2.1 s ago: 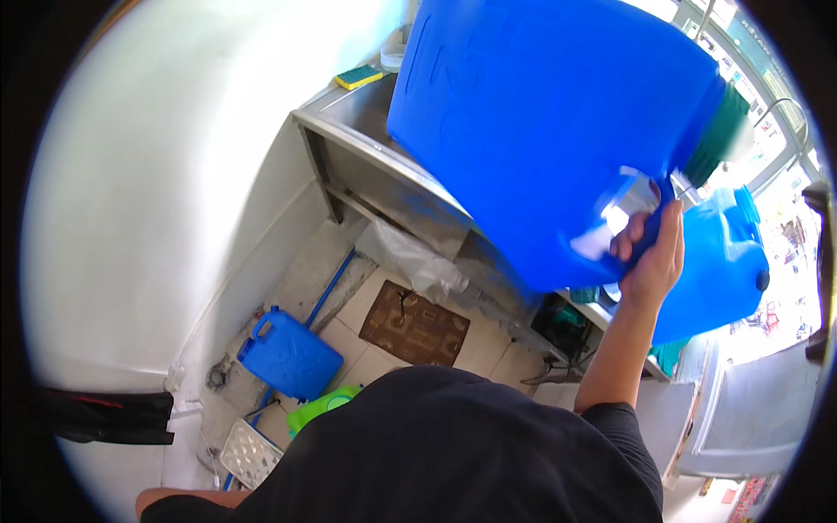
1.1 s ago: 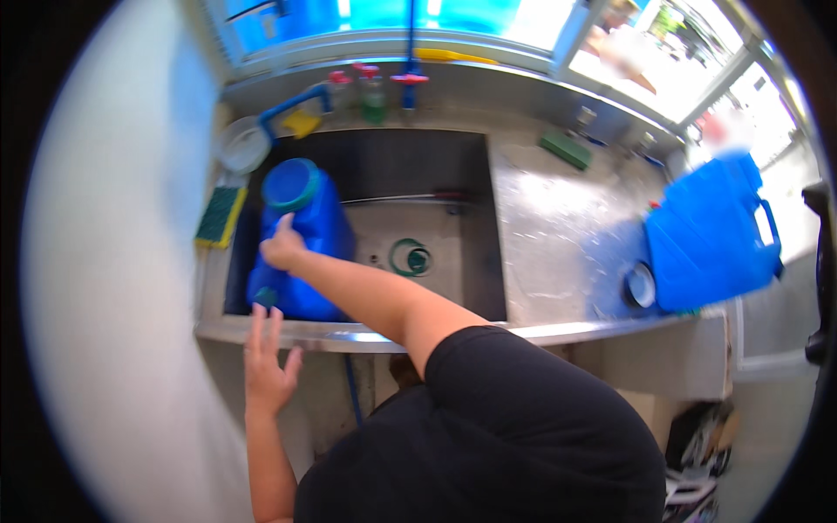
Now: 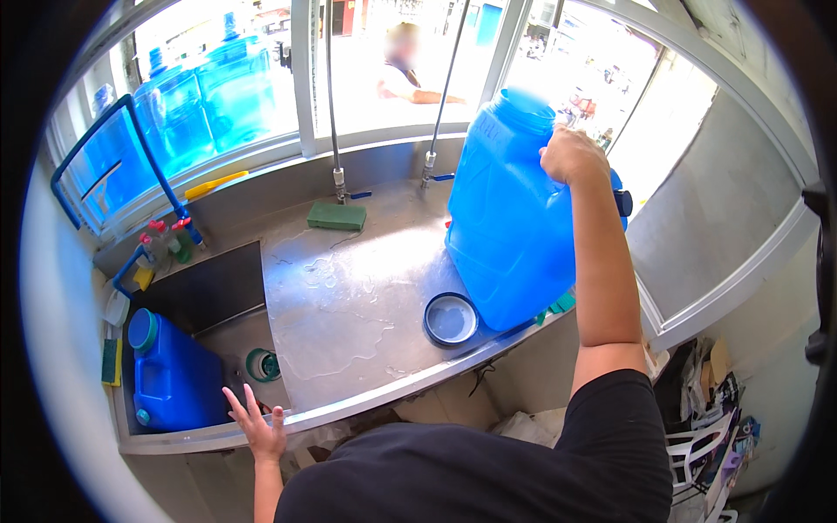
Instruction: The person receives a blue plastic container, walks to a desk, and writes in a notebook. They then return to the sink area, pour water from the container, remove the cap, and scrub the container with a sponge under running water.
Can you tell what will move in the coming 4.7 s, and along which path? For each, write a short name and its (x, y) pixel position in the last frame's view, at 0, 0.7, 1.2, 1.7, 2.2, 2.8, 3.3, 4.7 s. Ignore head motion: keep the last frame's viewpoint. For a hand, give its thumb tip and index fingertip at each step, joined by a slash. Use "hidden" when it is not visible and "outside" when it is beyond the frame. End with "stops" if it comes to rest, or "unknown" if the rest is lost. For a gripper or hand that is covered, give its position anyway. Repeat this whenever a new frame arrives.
right hand: (555, 151)/(563, 137) (561, 147)/(570, 143) (566, 145)/(574, 139) (565, 146)/(571, 138) (566, 147)/(571, 138) (569, 148)/(573, 139) (570, 150)/(573, 139) (568, 148)/(581, 136)

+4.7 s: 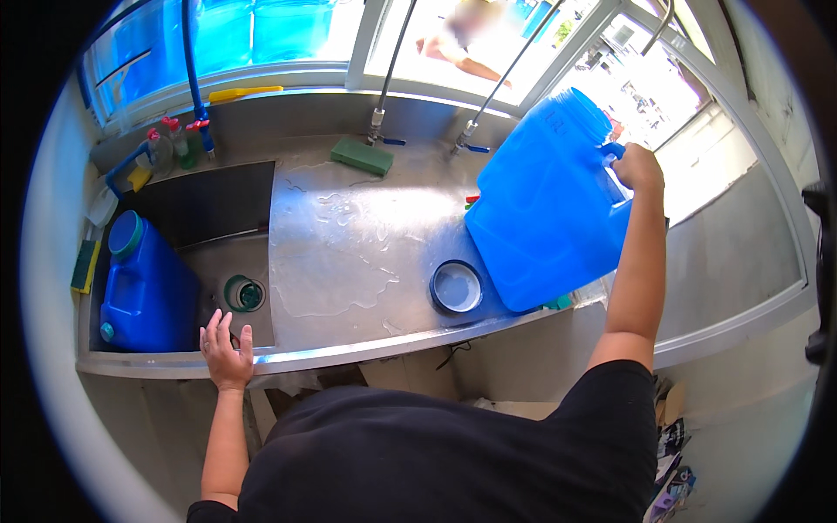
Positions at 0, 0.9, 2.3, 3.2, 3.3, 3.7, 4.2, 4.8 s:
dark blue plastic water container: (146, 290) (146, 290) (157, 286) (157, 281) stops
light blue water container with spigot: (549, 207) (475, 201) stops
large green plastic seal ring: (127, 235) (127, 235) (142, 234) (164, 224) (164, 224) (200, 192) (250, 292) (250, 292)
left hand: (244, 330)/(227, 315) (166, 311)/(134, 294) (136, 302)/(120, 290) (136, 300)/(121, 288) stops
right hand: (612, 162)/(625, 155) (511, 109)/(510, 78) (136, 256)/(122, 229) (142, 205)/(149, 199) (142, 203)/(148, 200) (177, 178)/(185, 177) (125, 237)/(140, 201) (112, 237)/(124, 212)

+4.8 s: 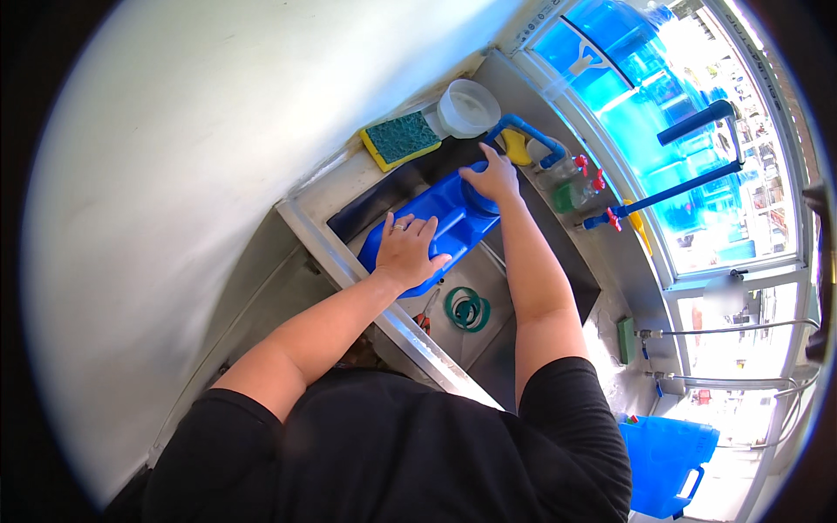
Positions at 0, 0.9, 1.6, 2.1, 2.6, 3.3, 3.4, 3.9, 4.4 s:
dark blue plastic water container: (439, 229) (439, 229) (440, 228) (442, 230) (454, 246) (451, 243) (450, 236) (449, 230) (453, 225)
left hand: (445, 258)/(432, 218) (446, 257)/(432, 218) (445, 255)/(433, 217) (438, 248)/(421, 213) (432, 225)/(416, 201) (442, 245)/(423, 204) (444, 248)/(430, 206) (446, 250)/(431, 211) (452, 254)/(439, 215)
right hand: (460, 164)/(478, 152) (472, 194)/(491, 173) (469, 199)/(498, 160) (493, 185)/(524, 185) (543, 361)/(548, 335) (473, 186)/(497, 185) (466, 165)/(494, 170) (471, 198)/(473, 152) (484, 135)/(490, 148)

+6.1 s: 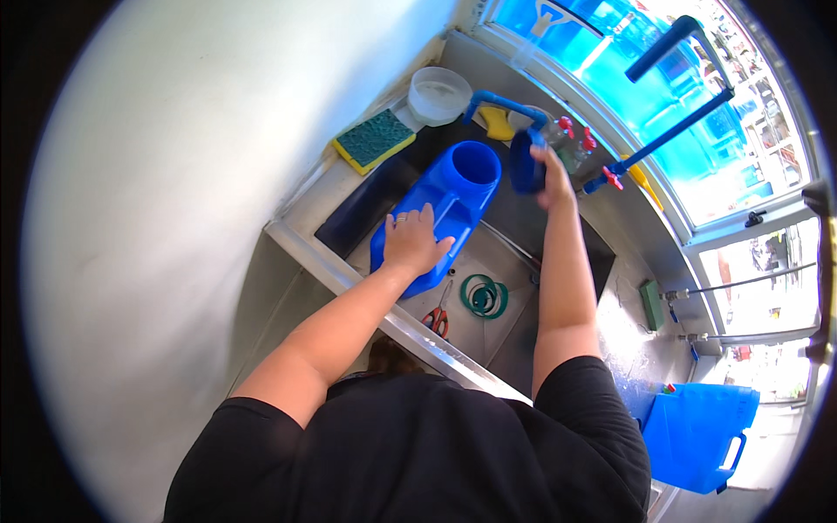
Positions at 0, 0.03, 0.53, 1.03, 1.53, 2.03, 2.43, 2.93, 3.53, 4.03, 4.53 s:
large blue screw cap: (527, 161) (529, 178) (492, 318) stops
small blue spout cap: hidden hidden hidden (405, 246) (399, 246) (409, 254) (408, 252) (402, 259) (384, 236) (469, 221) (478, 225)
small green plastic seal: hidden hidden hidden (402, 244) (394, 244) (395, 260) (394, 256) (388, 259) (375, 234) (465, 217) (473, 219)
orange-handled scissors: (438, 315) (438, 315) (438, 315) (438, 315) (438, 315) (435, 317) (436, 314) (441, 308) (496, 284) (513, 312) (534, 326)
left hand: (446, 241)/(424, 204) (447, 243)/(424, 205) (439, 234)/(414, 207) (407, 257)/(400, 235) (394, 265)/(390, 235) (407, 278)/(403, 232) (410, 266)/(398, 232) (409, 257)/(384, 240) (368, 211)/(394, 229) (456, 187)/(483, 199) (472, 197)/(494, 198)
right hand: (522, 149)/(521, 140) (533, 162)/(526, 159) (601, 170)/(580, 178) (487, 179)/(495, 190) (496, 185)/(496, 190) (428, 322)/(434, 326) (431, 321)/(437, 327) (430, 314)/(439, 319) (479, 285)/(477, 290) (501, 301)/(482, 312) (529, 304)/(487, 317)

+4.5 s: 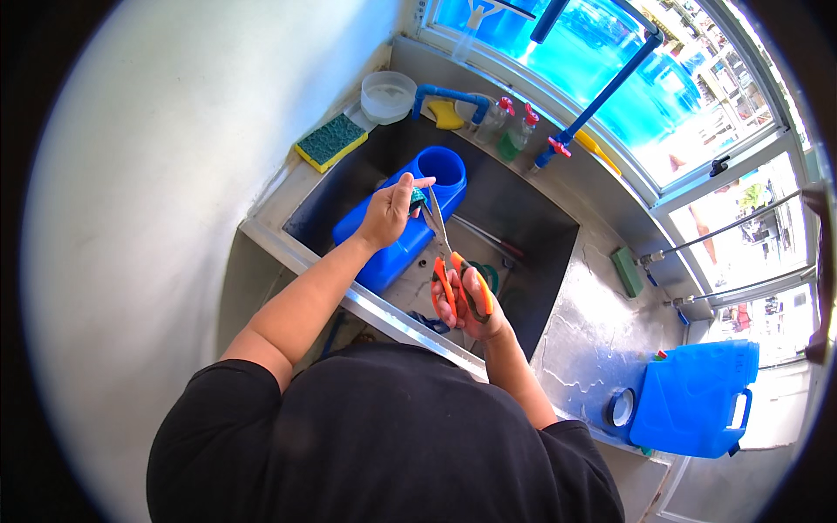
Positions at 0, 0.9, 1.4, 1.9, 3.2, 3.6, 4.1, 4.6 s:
dark blue plastic water container: (396, 222) (396, 222) (396, 222) (396, 222) (396, 222) (396, 222) (434, 223) (465, 225)
small blue spout cap: (416, 200) (416, 194) (423, 194) (439, 216) (434, 272) (448, 264) hidden hidden
small green plastic seal: (417, 199) (408, 195) (412, 198) (424, 216) (425, 309) stops
orange-handled scissors: (451, 264) (475, 258) (474, 257) (481, 209) (440, 326) (438, 334) stops
left hand: (407, 176)/(434, 178) (406, 172)/(424, 171) (417, 179)/(431, 174) (427, 188)/(434, 207) (423, 267)/(435, 261) (417, 241)/(410, 210) (412, 222)/(416, 209) (456, 184)/(464, 176)
right hand: (473, 267)/(438, 287) (495, 263)/(461, 284) (500, 252)/(458, 282) (443, 226)/(461, 215) (442, 331)/(447, 326) (539, 172)/(518, 181) (540, 143)/(533, 152) (475, 125)/(469, 131)

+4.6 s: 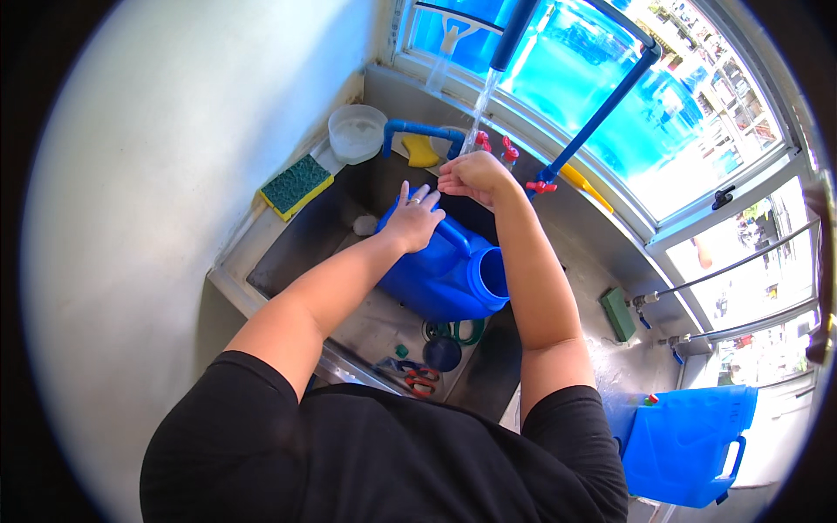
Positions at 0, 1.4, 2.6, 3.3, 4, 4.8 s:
dark blue plastic water container: (442, 268) (381, 277) (384, 275) (386, 304) (376, 304) (368, 309)
yellow sponge with green scouring pad: (296, 187) (296, 187) (360, 103) (365, 282) (409, 332) (405, 356)
left hand: (429, 227)/(438, 218) (361, 260)/(356, 245) (361, 262)/(358, 237) (331, 264)/(320, 263) (332, 263)/(316, 273) (325, 260)/(311, 270)
right hand: (445, 165)/(440, 172) (571, 192)/(541, 176) (373, 108)/(374, 91) (357, 304)/(378, 269) (392, 328)/(418, 316) (393, 355)/(403, 335)

